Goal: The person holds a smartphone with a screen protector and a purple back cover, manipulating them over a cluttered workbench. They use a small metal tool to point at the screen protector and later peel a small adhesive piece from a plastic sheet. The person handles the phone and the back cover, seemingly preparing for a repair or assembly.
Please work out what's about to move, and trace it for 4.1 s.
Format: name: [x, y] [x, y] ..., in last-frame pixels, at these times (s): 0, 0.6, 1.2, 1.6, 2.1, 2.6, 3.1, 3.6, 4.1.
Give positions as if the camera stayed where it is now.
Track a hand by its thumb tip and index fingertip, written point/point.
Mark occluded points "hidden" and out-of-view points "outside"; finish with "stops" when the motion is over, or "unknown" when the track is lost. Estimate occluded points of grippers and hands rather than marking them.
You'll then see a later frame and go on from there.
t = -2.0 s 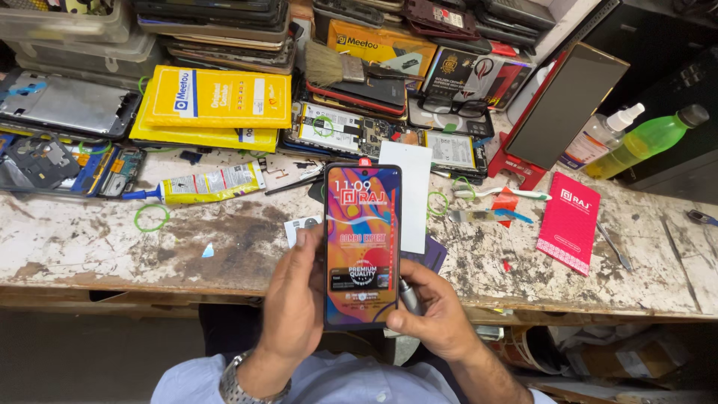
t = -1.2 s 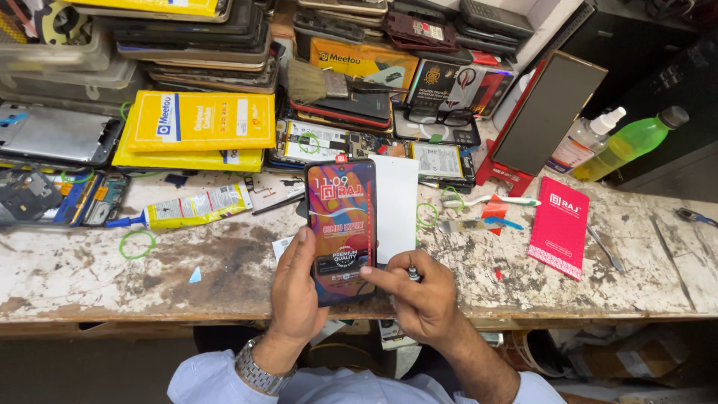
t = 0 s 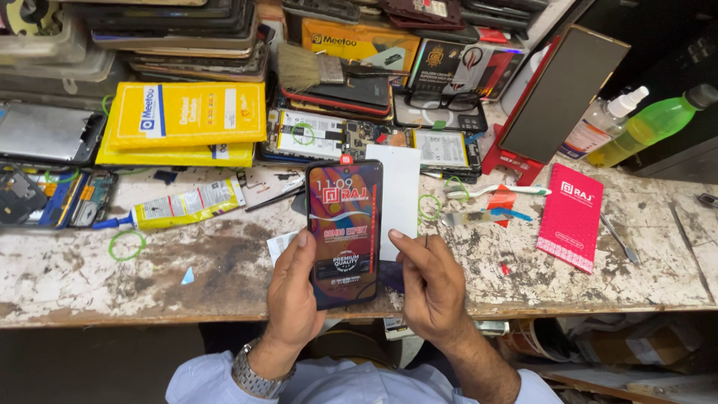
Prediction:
small metal screwdriver: [426, 244] [403, 261] [419, 262] [411, 275] [409, 273] [404, 267] [391, 282] [401, 287] [405, 279]
left hand: [301, 235]/[337, 222] [295, 225]/[335, 213] [296, 229]/[334, 215] [313, 236]/[334, 214] [310, 236]/[333, 212] [310, 237]/[330, 210] [308, 237]/[332, 212] [325, 239]/[332, 216] [316, 240]/[334, 215]
right hand: [407, 255]/[395, 233] [389, 264]/[356, 253] [406, 273]/[376, 254] [397, 283]/[365, 265] [394, 276]/[361, 262] [389, 271]/[355, 257] [377, 293]/[344, 273] [385, 293]/[352, 273] [389, 280]/[360, 262]

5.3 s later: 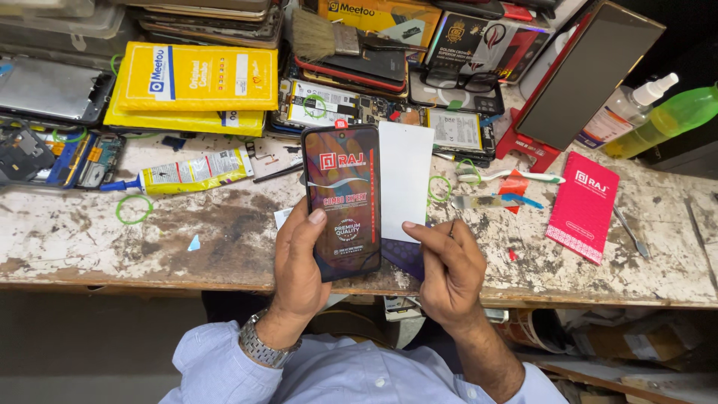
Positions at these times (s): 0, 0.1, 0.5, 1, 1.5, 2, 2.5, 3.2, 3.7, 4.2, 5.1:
small metal screwdriver: [451, 233] [450, 232] [447, 244] [450, 238] [442, 249] [424, 180] [441, 246] [420, 251] [423, 260] [425, 270] [412, 277]
left hand: [317, 214]/[338, 185] [318, 213]/[341, 185] [318, 213]/[342, 187] [317, 212]/[340, 185] [306, 205]/[341, 195] [306, 204]/[341, 194] [306, 206]/[340, 192] [308, 207]/[342, 196] [308, 207]/[342, 198] [304, 207]/[338, 199] [299, 206]/[334, 198]
right hand: [428, 240]/[412, 225] [429, 239]/[412, 223] [434, 230]/[427, 210] [428, 232]/[418, 218] [422, 231]/[414, 209] [408, 193]/[378, 156] [425, 254]/[401, 232] [404, 263]/[373, 243] [418, 230]/[406, 205] [388, 267]/[397, 224] [365, 289]/[385, 217]

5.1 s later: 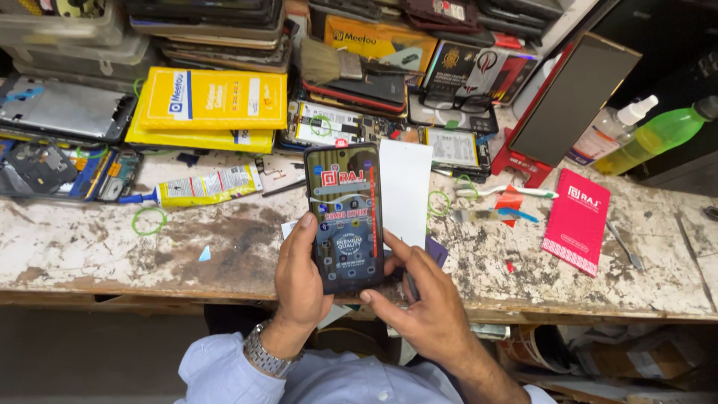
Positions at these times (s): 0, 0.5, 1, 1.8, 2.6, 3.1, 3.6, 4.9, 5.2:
smartphone: [344, 219] [344, 218] [337, 222] [324, 243] [326, 235] hidden hidden [306, 244] [313, 226]
small metal screwdriver: [412, 286] [411, 288] hidden hidden [479, 226] outside [559, 159] hidden [451, 212]
left hand: [304, 219]/[337, 211] [306, 219]/[329, 195] [372, 249]/[309, 177] [330, 252]/[326, 191] [287, 193]/[352, 196] unknown
right hand: [367, 298]/[385, 228] [369, 295]/[387, 232] [370, 301]/[381, 259] [358, 325]/[355, 290] [464, 229]/[478, 209] [709, 26]/outside [548, 191]/[566, 160] [506, 218]/[524, 201] [447, 222]/[453, 204]

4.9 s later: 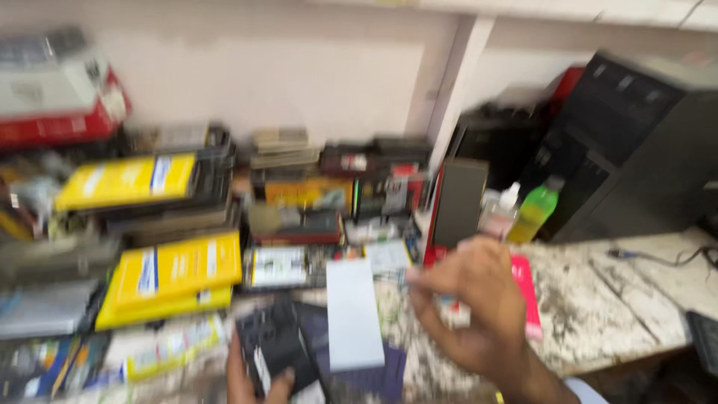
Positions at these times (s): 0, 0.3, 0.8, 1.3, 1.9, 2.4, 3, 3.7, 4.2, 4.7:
smartphone: [278, 353] [278, 332] [278, 327] [267, 301] [279, 310] [277, 315] [272, 308] [285, 335] [279, 328] [280, 330]
small metal screwdriver: hidden [387, 292] hidden hidden [341, 335] [343, 335] [340, 333] [454, 285] [427, 268] [414, 238]
white plastic sheet: [355, 314] [355, 314] [355, 314] [355, 314] [355, 314] [355, 314] [355, 314] [355, 314] [355, 314] [359, 268]
left hand: [287, 353]/[235, 307] [293, 335]/[274, 301] [310, 335]/[311, 330] [303, 327]/[305, 324] [295, 331]/[298, 329] [300, 334]/[297, 326] [297, 330]/[295, 328] [288, 335]/[288, 325] [287, 333]/[256, 296] [287, 337]/[257, 300]
right hand: [413, 290]/[415, 275] [386, 302]/[386, 286] [347, 336]/[348, 327] [347, 321]/[351, 321] [335, 346]/[342, 326] [334, 343]/[341, 326] [333, 346]/[336, 327] [470, 281]/[451, 281] [422, 274]/[410, 259] [409, 244]/[398, 229]

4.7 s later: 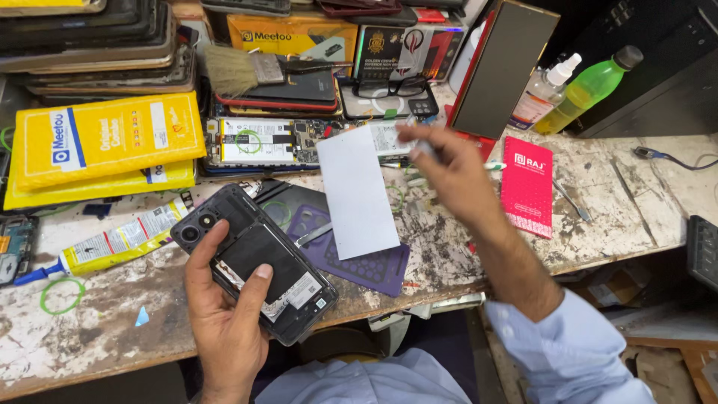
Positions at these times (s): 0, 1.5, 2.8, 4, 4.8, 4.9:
smartphone: [255, 264] [232, 266] [260, 266] [180, 285] [164, 291] [168, 289]
small metal screwdriver: [424, 149] [369, 153] [435, 231] [367, 219] [430, 218] [438, 218]
white plastic sheet: [358, 192] [373, 127] stops
left hand: [265, 271]/[221, 226] [244, 277]/[188, 237] [265, 274]/[180, 222] [180, 296]/[72, 259] [167, 305]/[112, 255] [169, 303]/[113, 253]
right hand: [417, 157]/[404, 136] [352, 185]/[351, 173] [414, 244]/[455, 192] [377, 201]/[357, 212] [358, 263]/[376, 222] [364, 253]/[375, 219]

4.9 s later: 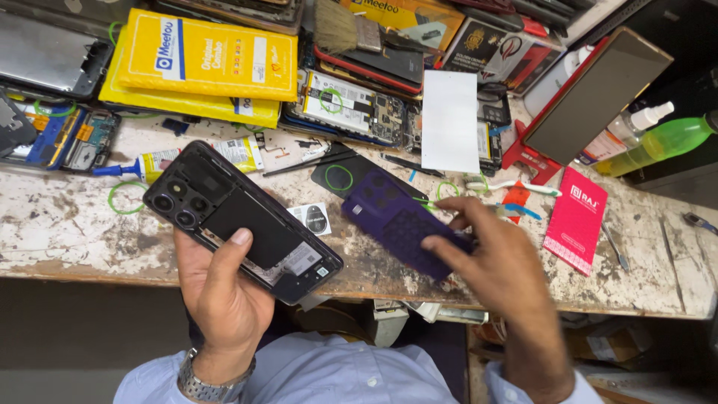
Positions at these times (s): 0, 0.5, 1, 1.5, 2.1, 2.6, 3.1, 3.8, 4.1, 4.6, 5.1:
smartphone: [243, 222] [252, 217] [273, 219] [307, 214] [293, 201] [302, 209] [307, 209] [302, 226] [328, 229] [297, 200] [301, 198]
small metal screwdriver: [515, 225] [554, 235] [472, 295] [476, 342] [391, 289] hidden hidden [378, 236] [378, 225] [377, 210] [395, 235]
purple phone back cover: [404, 224] [504, 195] [516, 199] [529, 230] [345, 244] [306, 206] [308, 207] [303, 224] [330, 227] [302, 200] [304, 196]
left hand: [245, 236]/[200, 173] [257, 230]/[209, 176] [271, 220]/[248, 177] [291, 223]/[279, 174] [258, 222]/[270, 163] [264, 230]/[271, 172] [292, 229]/[288, 181] [270, 222]/[281, 186] [289, 210]/[298, 177] [289, 190]/[281, 162] [290, 195]/[277, 163]
right hand: [423, 240]/[440, 210] [517, 218]/[515, 187] [555, 219]/[507, 193] [582, 240]/[530, 203] [329, 289]/[361, 221] [291, 247]/[318, 180] [291, 247]/[308, 186] [324, 229]/[331, 191] [340, 153]/[336, 152] [341, 214]/[341, 197] [355, 237]/[366, 235]

